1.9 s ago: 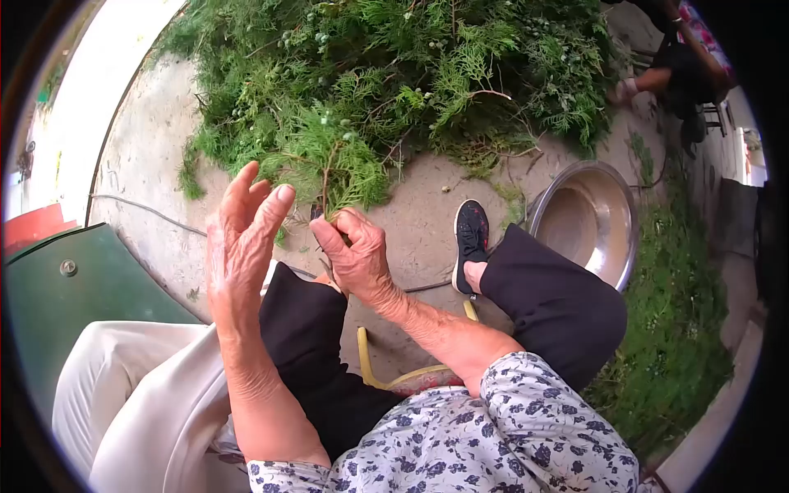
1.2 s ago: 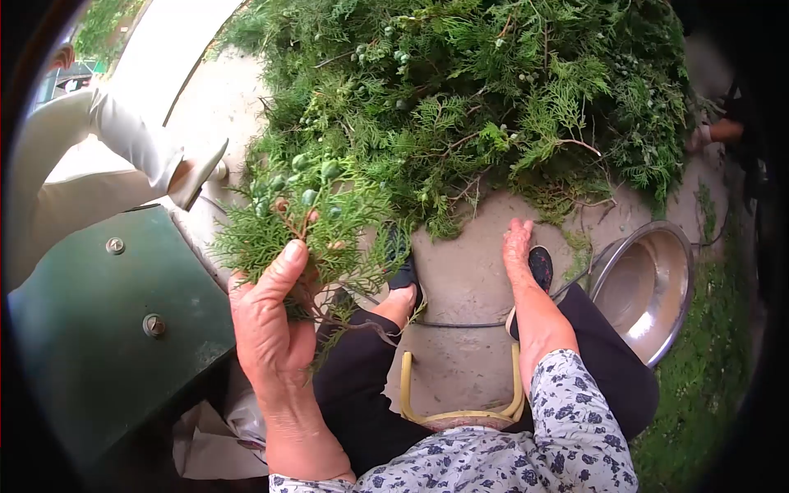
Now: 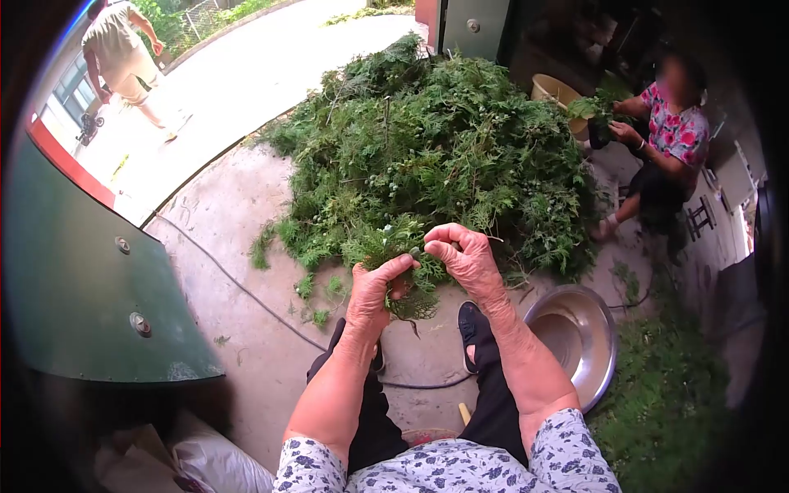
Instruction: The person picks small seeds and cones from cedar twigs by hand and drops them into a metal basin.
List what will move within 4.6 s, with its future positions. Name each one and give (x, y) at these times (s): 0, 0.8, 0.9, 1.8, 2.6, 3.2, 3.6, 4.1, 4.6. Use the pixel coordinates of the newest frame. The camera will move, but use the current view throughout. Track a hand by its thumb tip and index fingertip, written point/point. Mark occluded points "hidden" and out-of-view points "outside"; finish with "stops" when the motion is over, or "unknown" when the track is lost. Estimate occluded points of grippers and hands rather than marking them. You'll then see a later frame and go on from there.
green cedar twig: (394, 261) (431, 227) (415, 226) (426, 226) (433, 230) (432, 232) (433, 230) (435, 225) (426, 222)
left hand: (408, 258)/(404, 252) (451, 228)/(444, 225) (435, 226)/(429, 225) (443, 232)/(436, 232) (448, 243)/(441, 249) (446, 236)/(441, 236) (446, 233)/(440, 232) (441, 231)/(447, 249) (438, 228)/(444, 226)
right hand: (428, 246)/(430, 241) (475, 205)/(474, 216) (493, 191)/(490, 200) (478, 198)/(466, 199) (478, 206)/(469, 213) (462, 220)/(454, 222) (477, 212)/(462, 221) (498, 200)/(491, 204) (468, 215)/(466, 213)

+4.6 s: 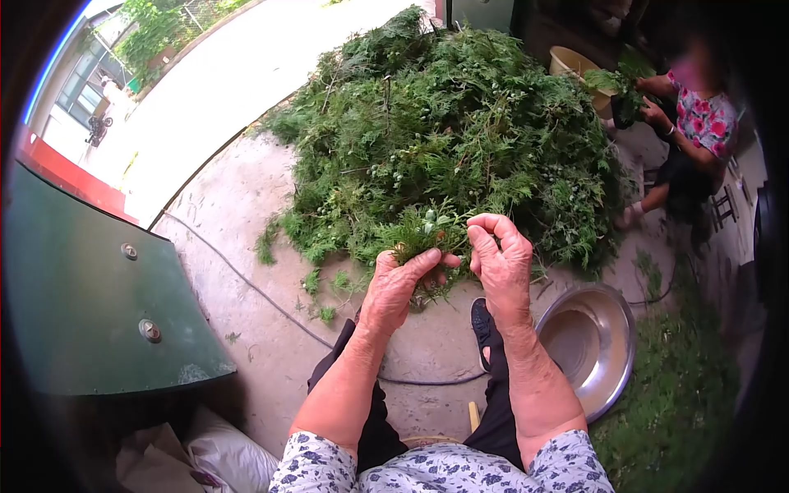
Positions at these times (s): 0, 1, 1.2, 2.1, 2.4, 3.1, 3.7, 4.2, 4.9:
green cedar twig: (419, 239) (437, 251) (470, 265) (495, 267) (489, 273) (488, 276) (495, 276) (492, 283) (476, 280)
left hand: (434, 247)/(442, 242) (446, 251)/(446, 246) (470, 260)/(468, 256) (483, 254)/(477, 250) (494, 261)/(488, 257) (499, 272)/(498, 265) (507, 274)/(502, 268) (498, 267)/(492, 253) (480, 276)/(472, 256)
right hand: (472, 229)/(470, 226) (508, 223)/(501, 227) (498, 254)/(503, 232) (522, 264)/(526, 246) (507, 266)/(512, 238) (508, 259)/(509, 243) (515, 261)/(512, 251) (512, 263)/(507, 256) (526, 251)/(514, 251)

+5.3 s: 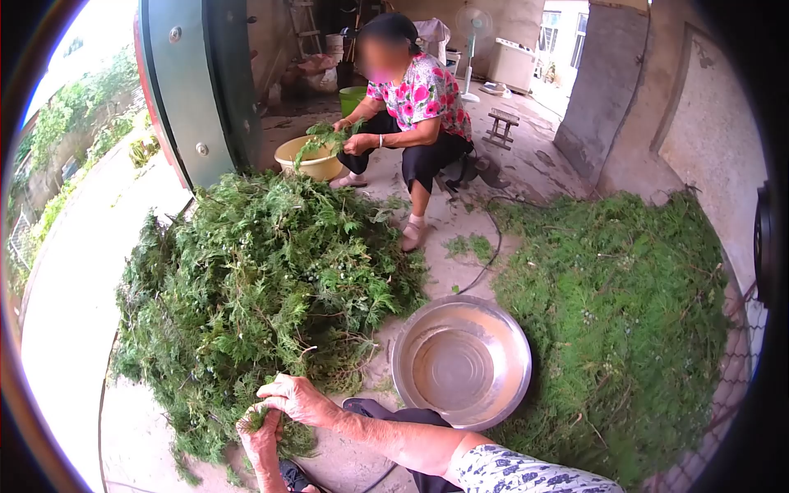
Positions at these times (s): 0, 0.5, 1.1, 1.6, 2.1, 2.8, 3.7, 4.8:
green cedar twig: (268, 420) (268, 419) (266, 421) (251, 405) (274, 420) (279, 418) (281, 413) (263, 426)
handful of small green cedar cones: hidden hidden hidden (311, 379) hidden hidden hidden (295, 388)
left hand: (274, 408)/(272, 410) (270, 412)/(264, 406) (271, 408)/(266, 409) (258, 403)/(255, 399) (270, 415)/(277, 407) (277, 409)/(278, 407) (281, 404)/(286, 405) (246, 414)/(255, 413)
right hand: (266, 401)/(261, 394) (270, 403)/(266, 398) (267, 407)/(266, 400) (282, 362)/(280, 360) (267, 392)/(256, 392) (273, 400)/(274, 395) (277, 392)/(277, 387) (269, 382)/(266, 375)

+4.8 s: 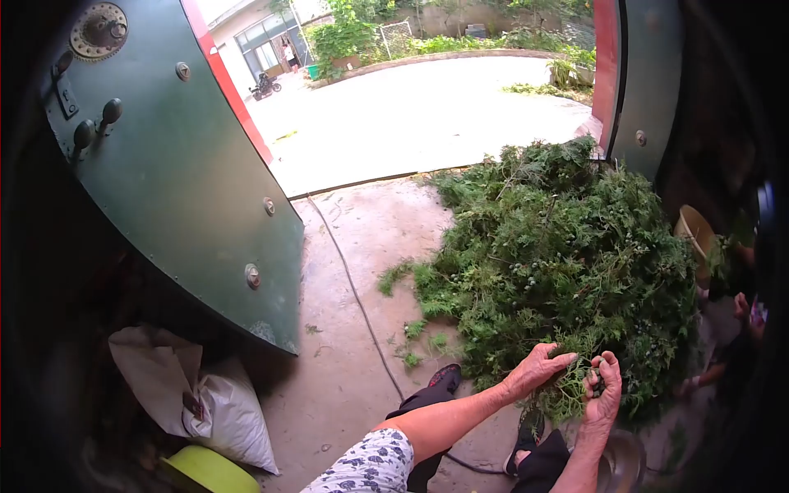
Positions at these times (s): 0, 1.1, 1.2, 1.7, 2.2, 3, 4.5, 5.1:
green cedar twig: (565, 375) (573, 376) (570, 378) (538, 412) (558, 448) (547, 450) (537, 427) hidden
handful of small green cedar cones: (597, 382) (629, 403) (639, 414) outside outside outside stops
left hand: (574, 356)/(571, 361) (574, 350)/(568, 351) (570, 369)/(566, 357) (532, 410)/(534, 395) (546, 453)/(553, 428) (514, 480)/(514, 478) (505, 429)/(510, 421) (504, 443)/(508, 439)
right hand: (606, 361)/(608, 355) (635, 379)/(631, 376) (646, 391)/(643, 389) outside outside (513, 482)/(506, 483) (522, 488)/(515, 485) unknown

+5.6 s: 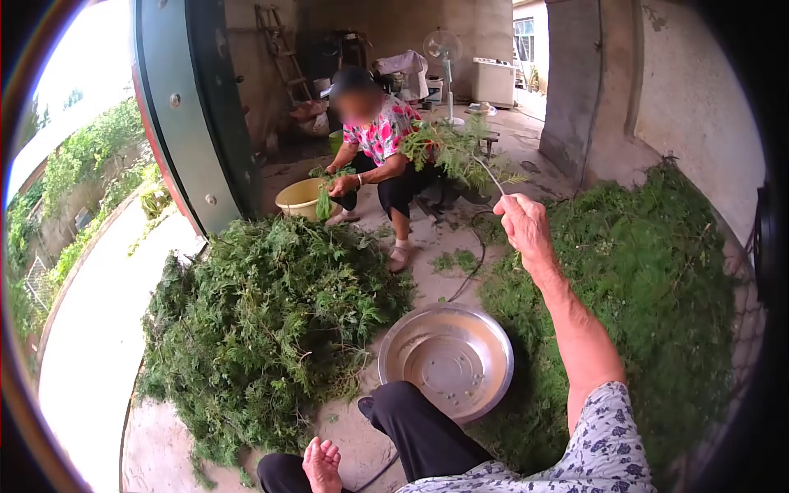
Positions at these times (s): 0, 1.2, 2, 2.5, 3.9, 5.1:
green cedar twig: (456, 153) (286, 444) (275, 436) (298, 431) (302, 429) (215, 422)
left hand: (314, 445)/(317, 437) (295, 452)/(294, 446) (327, 456)/(335, 450) (321, 459)/(332, 452) (332, 459)/(342, 460) (236, 481)/(233, 468)
right hand: (504, 195)/(499, 212) (352, 471)/(355, 465) (346, 468)/(340, 468) (339, 469)/(339, 474) (346, 454)/(348, 454) (337, 451)/(336, 454)

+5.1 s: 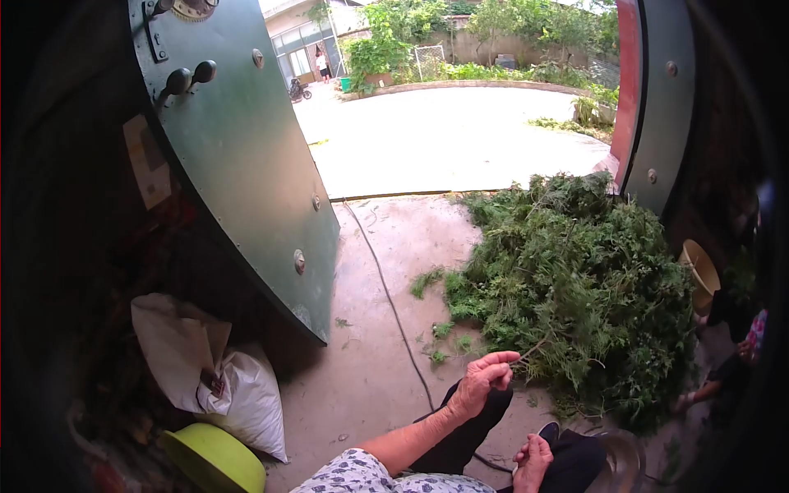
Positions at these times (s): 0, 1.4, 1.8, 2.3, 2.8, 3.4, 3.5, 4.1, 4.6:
green cedar twig: (567, 330) (539, 356) (565, 390) (574, 407) (576, 412) outside outside hidden hidden
left hand: (505, 365)/(515, 356) (471, 393)/(481, 382) (495, 421)/(506, 417) (519, 429)/(524, 427) (526, 433)/(529, 429) (490, 479)/(484, 481) (503, 473)/(494, 477) (440, 271)/(448, 271) (457, 366)/(457, 361)
right hand: (536, 437)/(531, 436) (590, 337)/(588, 316) (591, 398)/(591, 384) (636, 419)/(641, 412) (633, 463)/(641, 457) (600, 447)/(606, 443) stops

